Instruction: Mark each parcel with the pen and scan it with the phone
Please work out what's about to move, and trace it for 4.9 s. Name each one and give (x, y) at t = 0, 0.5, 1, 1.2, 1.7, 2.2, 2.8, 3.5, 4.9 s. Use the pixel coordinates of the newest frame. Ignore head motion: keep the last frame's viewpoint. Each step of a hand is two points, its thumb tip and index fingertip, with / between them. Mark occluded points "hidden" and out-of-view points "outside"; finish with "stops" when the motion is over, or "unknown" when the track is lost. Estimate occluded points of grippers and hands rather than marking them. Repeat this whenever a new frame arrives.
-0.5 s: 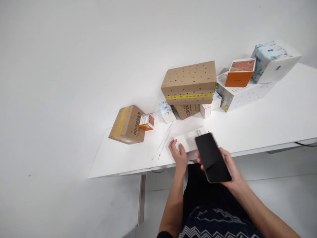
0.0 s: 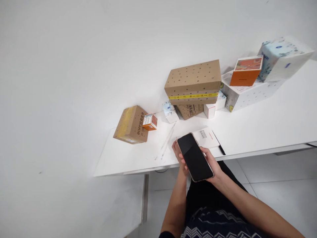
smartphone with picture case: (195, 157) (195, 155) (206, 151) (233, 142) (252, 136) (253, 138) stops
flat white box: (198, 140) (203, 138) (186, 141) (197, 141) (197, 141) (175, 130) (155, 118) stops
small blue and white tissue pack: (170, 112) (170, 112) (170, 112) (170, 112) (170, 112) (170, 112) (170, 112) (171, 115) (197, 143)
right hand: (197, 148)/(185, 149) (196, 147)/(184, 148) (209, 143)/(195, 142) (234, 136)/(226, 132) (239, 136)/(246, 128) (224, 137)/(224, 132) (224, 141)/(221, 139) (230, 141)/(225, 140) (215, 147)/(212, 144)

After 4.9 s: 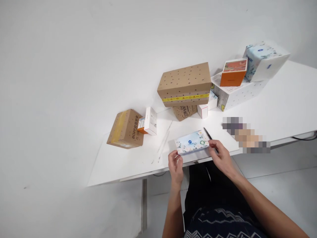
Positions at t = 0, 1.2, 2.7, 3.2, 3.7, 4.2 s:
black pen: (210, 138) (211, 138) (208, 139) (205, 139) (218, 135) (212, 139)
left hand: (180, 156)/(177, 150) (186, 161)/(179, 152) (201, 151)/(196, 145) stops
right hand: (210, 146)/(207, 143) (211, 140)/(210, 135) (197, 137)/(198, 141) (196, 137)/(197, 142) (215, 133)/(210, 128) (220, 136)/(219, 127)

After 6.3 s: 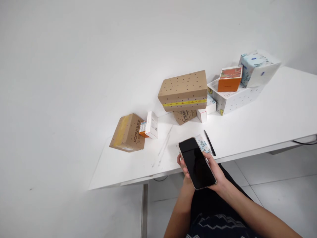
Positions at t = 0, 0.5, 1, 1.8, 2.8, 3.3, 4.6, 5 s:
smartphone with picture case: (197, 163) (197, 163) (205, 158) (244, 136) (247, 138) stops
small blue and white tissue pack: hidden hidden (185, 147) (181, 149) (163, 116) hidden (158, 122) (158, 122)
large dotted cardboard box with yellow tape: (183, 91) (183, 91) (183, 91) (183, 91) (183, 91) (182, 104) (185, 150) (186, 150)
right hand: (199, 152)/(184, 156) (199, 152)/(185, 155) (208, 148)/(194, 149) (232, 136)/(236, 130) (224, 134)/(222, 131) (209, 129)/(213, 111) (217, 148)/(209, 147) (217, 144)/(206, 139)

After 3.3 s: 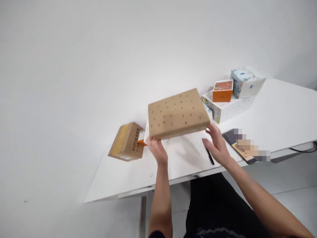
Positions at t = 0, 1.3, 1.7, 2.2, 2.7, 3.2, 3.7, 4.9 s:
black pen: (210, 155) (210, 155) (207, 152) (205, 150) (213, 149) (209, 144) (195, 144) (194, 146)
large dotted cardboard box with yellow tape: (178, 115) (183, 159) (184, 159) (183, 157) (187, 156) stops
right hand: (203, 139)/(206, 122) (213, 157)/(206, 156) (213, 153)/(203, 148) (207, 155)/(204, 148) (216, 149)/(210, 146) (209, 139)/(214, 139) (191, 142)/(191, 142) (192, 143)/(195, 148)

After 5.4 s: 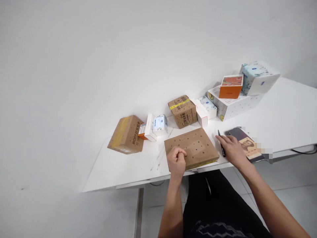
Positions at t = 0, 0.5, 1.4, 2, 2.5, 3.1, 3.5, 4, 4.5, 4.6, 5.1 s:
black pen: (221, 143) (215, 142) stops
smartphone with picture case: (247, 144) (244, 142) (233, 153) (202, 161) (203, 162) (203, 161) (203, 162) (254, 137) (248, 148) stops
large dotted cardboard box with yellow tape: (191, 149) (192, 149) (190, 149) (188, 149) (189, 148) (189, 148) (189, 149) (193, 151) (191, 150) (192, 151) (144, 139)
left hand: (180, 153)/(186, 156) (180, 153)/(186, 156) (180, 153)/(186, 156) (179, 153)/(185, 156) (179, 153)/(184, 156) (179, 153)/(183, 155) (180, 153)/(185, 155) (182, 161)/(174, 140) (166, 148)/(167, 141) (164, 149)/(168, 144) (125, 156)/(128, 148)
right hand: (225, 145)/(216, 136) (230, 143)/(239, 133) (242, 144)/(217, 141) (204, 150)/(191, 154) (204, 150)/(192, 155) (204, 151)/(191, 155) (205, 150)/(191, 153) (250, 143)/(250, 134) (223, 157)/(223, 147) (215, 162)/(212, 153) (190, 156)/(186, 144)

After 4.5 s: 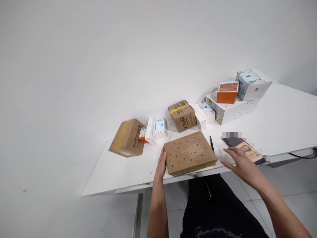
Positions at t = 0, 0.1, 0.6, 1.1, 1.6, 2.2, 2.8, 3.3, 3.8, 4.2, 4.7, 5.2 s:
large dotted cardboard box with yellow tape: (190, 153) (190, 154) (144, 142) (138, 128) stops
small printed cardboard box with shipping label: (182, 116) (182, 116) (182, 116) (182, 116) (183, 115) (188, 140) (183, 144) (187, 152) (184, 154) (188, 150) (186, 150) (183, 150)
left hand: (166, 151)/(167, 144) (163, 152)/(167, 147) (126, 158)/(129, 150) (138, 146)/(129, 151) (177, 120)/(174, 115) (165, 156)/(165, 149) (172, 162)/(169, 154) (167, 164)/(170, 156) (166, 168)/(168, 155) (169, 165)/(173, 154) (167, 159)/(163, 151) (164, 164)/(158, 155)
right hand: (221, 159)/(221, 150) (213, 165)/(211, 156) (188, 158)/(185, 146) (204, 165)/(202, 160) (212, 166)/(209, 163) (207, 151)/(203, 147) (209, 151)/(201, 148) (210, 154)/(202, 153) (206, 159)/(196, 158) (216, 153)/(210, 151) (210, 154)/(202, 149) (210, 155)/(203, 149)

